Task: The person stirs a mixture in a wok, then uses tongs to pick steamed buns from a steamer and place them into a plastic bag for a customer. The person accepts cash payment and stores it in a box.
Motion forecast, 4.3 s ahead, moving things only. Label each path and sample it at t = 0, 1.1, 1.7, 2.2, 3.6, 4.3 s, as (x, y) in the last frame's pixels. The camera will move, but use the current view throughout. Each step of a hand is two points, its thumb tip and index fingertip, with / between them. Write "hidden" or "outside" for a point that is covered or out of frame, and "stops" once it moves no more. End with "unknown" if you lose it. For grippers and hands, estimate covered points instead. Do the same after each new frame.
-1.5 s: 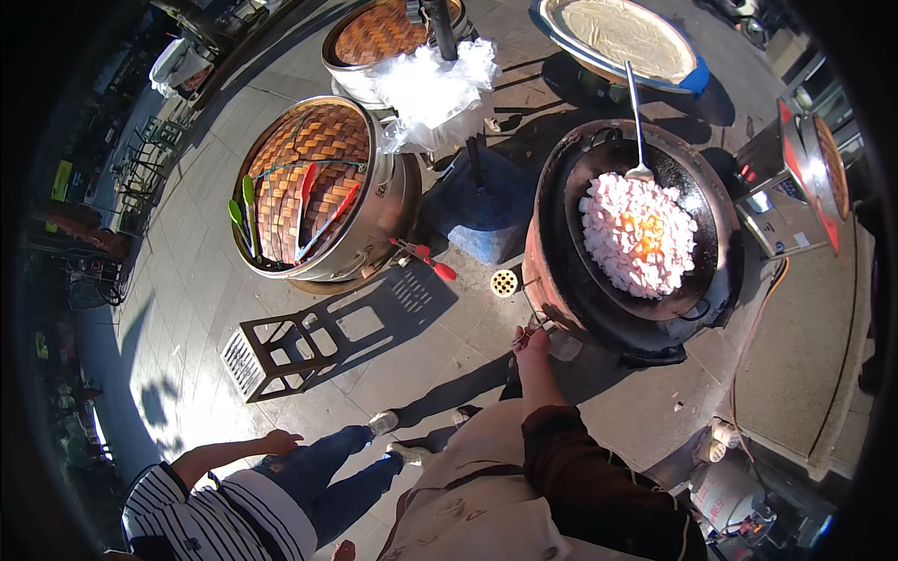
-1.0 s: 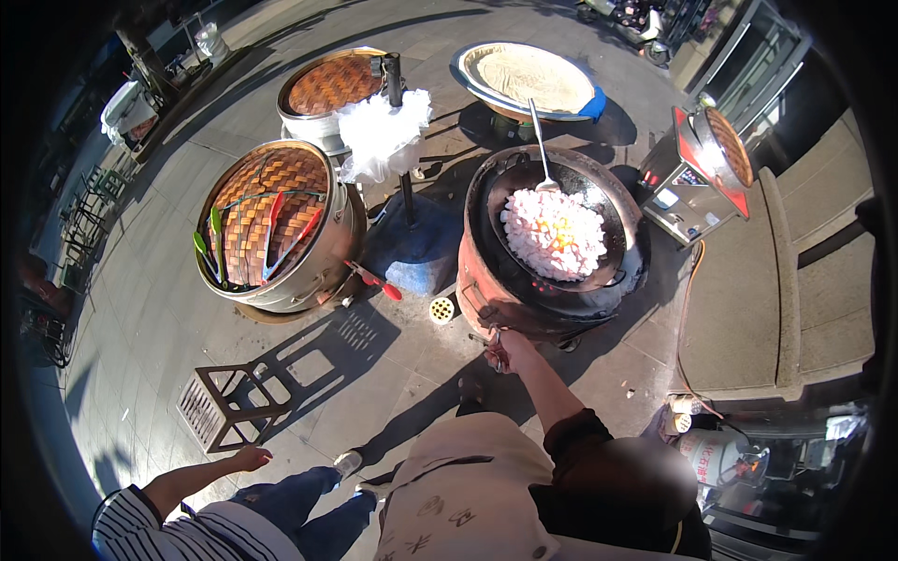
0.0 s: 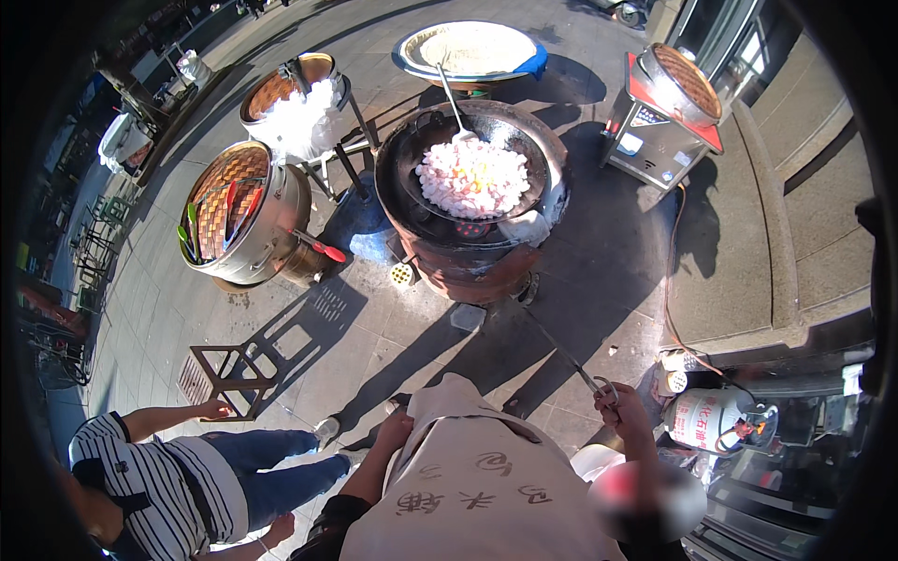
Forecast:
long metal fire tongs: (571, 360) (597, 232) (583, 229) (579, 230) (579, 226) (647, 242)
left hand: (413, 423)/(410, 426) (577, 304)/(574, 316) (587, 260)/(589, 270) (580, 255)/(582, 262) (580, 254)/(584, 261) (585, 324)/(584, 334)
right hand: (602, 401)/(600, 395) (660, 292)/(654, 283) (630, 286)/(625, 280) (620, 280)/(615, 275) (621, 275)/(618, 269) (717, 302)/(723, 307)

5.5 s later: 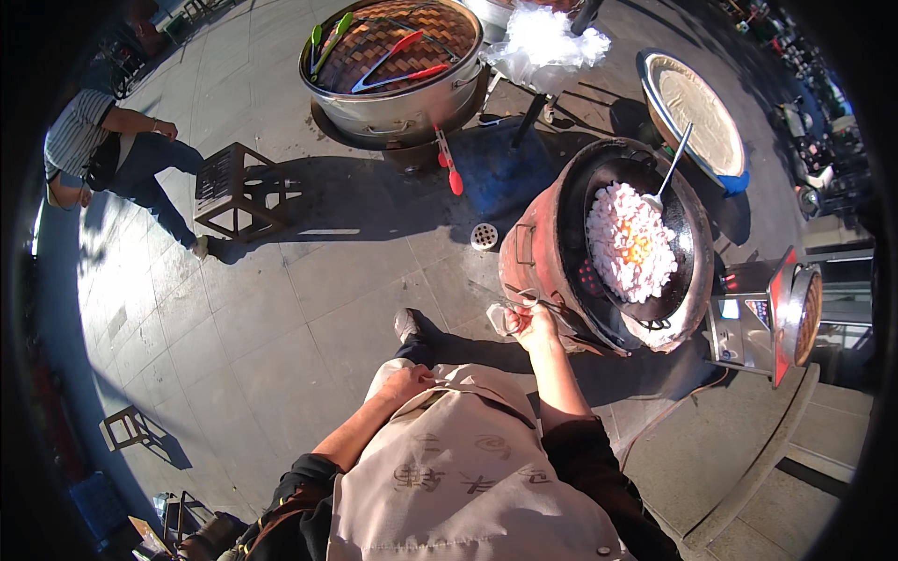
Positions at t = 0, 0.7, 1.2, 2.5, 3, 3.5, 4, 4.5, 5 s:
long metal fire tongs: (547, 310) (514, 263) (514, 263) (514, 263) (514, 263) (514, 263) hidden hidden hidden
red-tipped tongs: (397, 67) (397, 67) (397, 67) (397, 67) (397, 67) (397, 67) (397, 67) (397, 67) (403, 89)
left hand: (435, 383)/(429, 377) (378, 360)/(375, 359) (386, 345)/(385, 344) (351, 365)/(351, 369) (320, 383)/(322, 394) (289, 335)/(294, 338) (262, 266)/(264, 270) (328, 70)/(333, 71) (387, 37)/(391, 36)
right hand: (525, 299)/(518, 307) (520, 266)/(508, 270) (479, 304)/(482, 316) (442, 339)/(450, 337) (365, 315)/(370, 313) (297, 248)/(303, 247) (335, 178)/(342, 182) (416, 108)/(418, 118) (420, 113)/(416, 118)

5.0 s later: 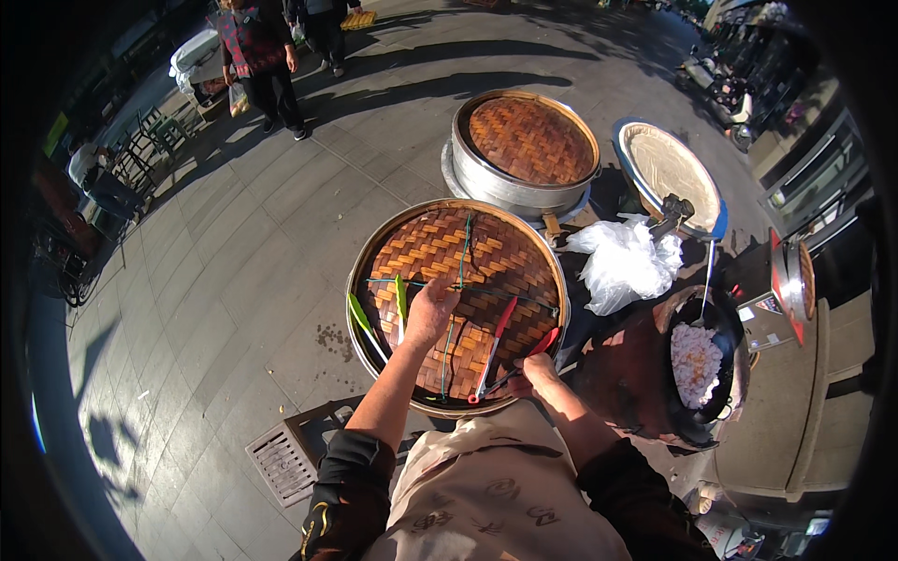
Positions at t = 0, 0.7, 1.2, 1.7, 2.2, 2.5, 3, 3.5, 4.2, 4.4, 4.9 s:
woven bamboo steamer lid with metal rim: (459, 297) (461, 297) (469, 295) (394, 331) (291, 441) (289, 471) (294, 486) (296, 466) stops
red-tipped tongs: (507, 358) (567, 376) (604, 371) (597, 368) (480, 440) (432, 453) (404, 448) (394, 455) (396, 445) (411, 431) (537, 361)
green-tipped tongs: (383, 320) (383, 320) (383, 320) (287, 409) (218, 477) (241, 507) (265, 528) (271, 504) stops
left hand: (455, 295)/(449, 284) (455, 275)/(459, 276) (446, 266)/(450, 270) (296, 320)/(314, 315) (229, 442)/(241, 441) (246, 471)/(256, 473) (266, 498)/(275, 501) (277, 477)/(285, 479) (316, 498)/(321, 500) (361, 508)/(365, 509) (355, 460)/(357, 466)
right hand: (516, 360)/(512, 366) (559, 383)/(550, 386) (592, 378)/(579, 387) (592, 376)/(577, 379) (510, 426)/(491, 420) (462, 470)/(459, 434) (438, 476)/(448, 438) (432, 485)/(443, 446) (428, 473)/(436, 441) (438, 463)/(445, 434) (527, 387)/(539, 363)

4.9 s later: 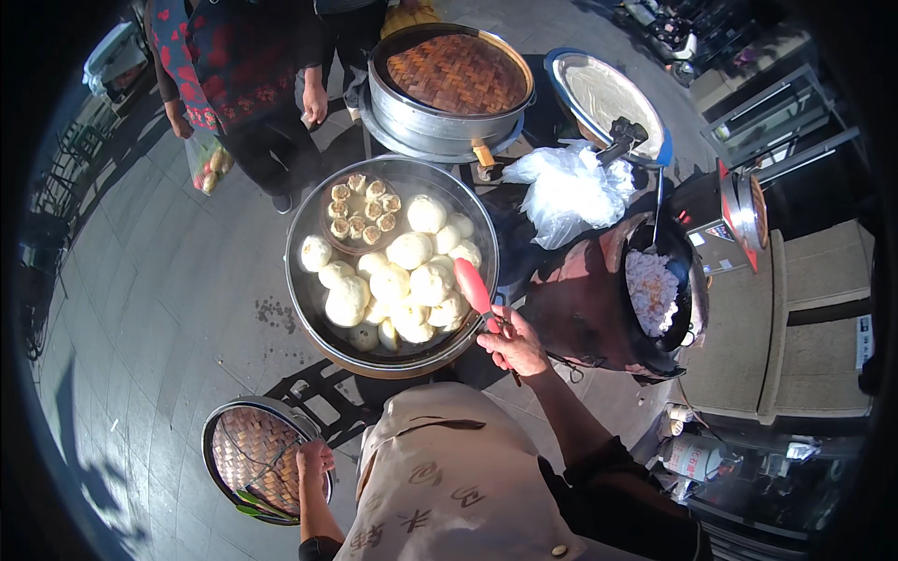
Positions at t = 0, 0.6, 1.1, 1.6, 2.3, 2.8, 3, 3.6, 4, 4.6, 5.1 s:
red-tipped tongs: (487, 310) (598, 138) (547, 126) (439, 184) (356, 391) (427, 319) (415, 344) (398, 349) (326, 386) (366, 386) (400, 351)
clear plastic bag: hidden hidden hidden hidden (389, 436) (389, 397) (382, 405) (373, 407) (315, 413) (326, 440) (384, 428)
left hand: (319, 439)/(324, 445) (405, 412)/(402, 413) (389, 429)/(388, 429) (386, 414)/(379, 406) (373, 421)/(369, 385) (374, 413)/(362, 414) (367, 407)/(359, 411) (355, 394)/(350, 394) (326, 425)/(335, 429) (289, 444)/(296, 453) (364, 442)/(364, 453)
right hand: (479, 337)/(488, 308) (597, 175)/(612, 161) (568, 133)/(565, 126) (476, 185)/(469, 164) (398, 428)/(380, 404) (424, 348)/(412, 335) (412, 366)/(404, 360) (395, 393)/(397, 377) (335, 427)/(330, 409) (381, 403)/(381, 389) (421, 368)/(420, 353)

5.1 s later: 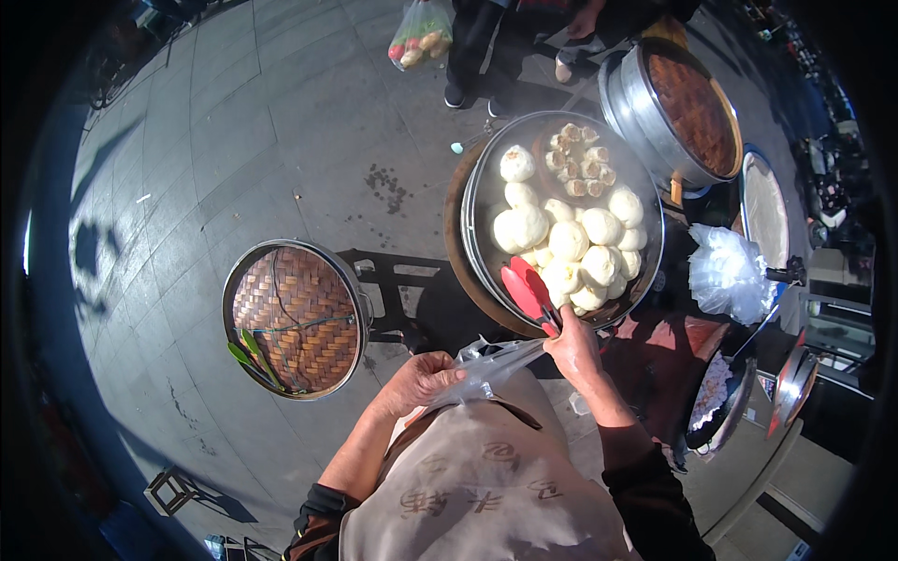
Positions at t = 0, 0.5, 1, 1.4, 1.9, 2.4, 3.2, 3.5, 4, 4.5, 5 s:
red-tipped tongs: (540, 306) (566, 241) (567, 283) (543, 287) (544, 254) (548, 293) (567, 231) (548, 224) (560, 216) stops
clear plastic bag: (484, 367) (451, 354) (442, 358) (438, 364) (445, 363) (448, 364) (451, 364) (448, 370) (455, 364) (471, 365) (482, 368)
white steamed bun: (521, 229) (521, 229) (521, 229) (521, 229) (516, 230) (520, 266) (497, 244) stops
left hand: (463, 370)/(450, 380) (429, 368)/(421, 373) (419, 372)/(413, 377) (417, 374)/(409, 379) (424, 375)/(415, 381) (427, 377)/(419, 381) (432, 380)/(425, 387) (433, 387)/(430, 393) (442, 381)/(438, 386) (460, 383)/(457, 389) (469, 385)/(466, 391)
right hand: (549, 333)/(558, 319) (589, 265)/(596, 235) (591, 305)/(596, 283) (566, 311)/(575, 287) (567, 266)/(569, 253) (573, 312)/(577, 289) (569, 222)/(569, 211) (553, 211)/(555, 210) (564, 203)/(563, 200) (554, 200)/(555, 199) (567, 210)/(561, 200)

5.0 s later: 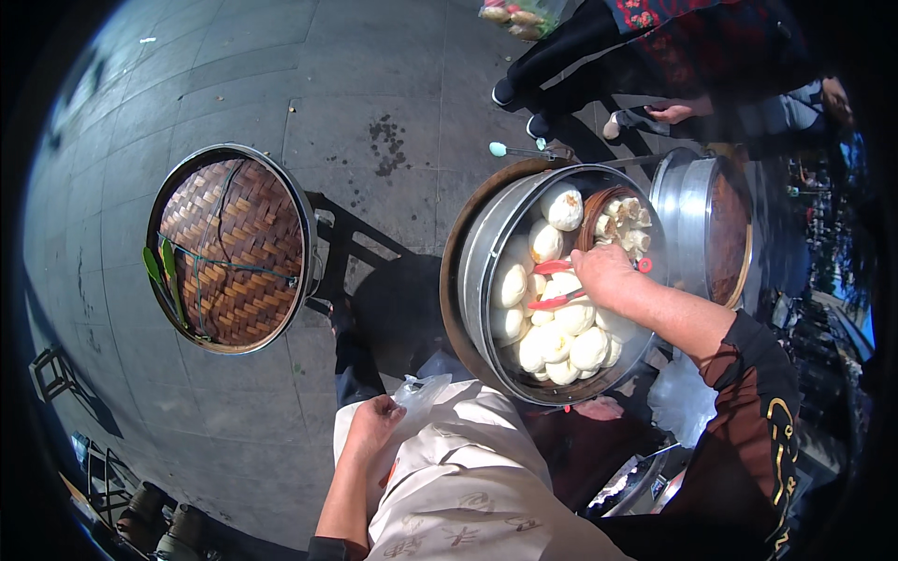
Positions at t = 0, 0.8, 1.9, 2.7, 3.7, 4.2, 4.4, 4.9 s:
red-tipped tongs: (575, 280) (561, 287) (645, 326) (567, 381) (562, 392) (589, 328) (598, 336) (612, 369)
clear plastic bag: (421, 397) (427, 384) (541, 351) (540, 344) (530, 359) (513, 362) stops
white steamed bun: (540, 288) (541, 293) (620, 271) (554, 318) (546, 340) (515, 341) stops
left hand: (401, 411)/(395, 414) (411, 402)/(403, 405) (538, 332)/(523, 333) (519, 347)/(515, 340) (534, 329)/(522, 324) (512, 370)/(504, 367) (510, 355)/(503, 354) (508, 359)/(504, 358)
right hand: (588, 279)/(585, 265) (571, 273)/(567, 269) (629, 358)/(638, 343) (551, 403)/(558, 397) (552, 426)/(567, 411) (602, 355)/(616, 321) (613, 364)/(619, 338) (599, 396)/(628, 376)

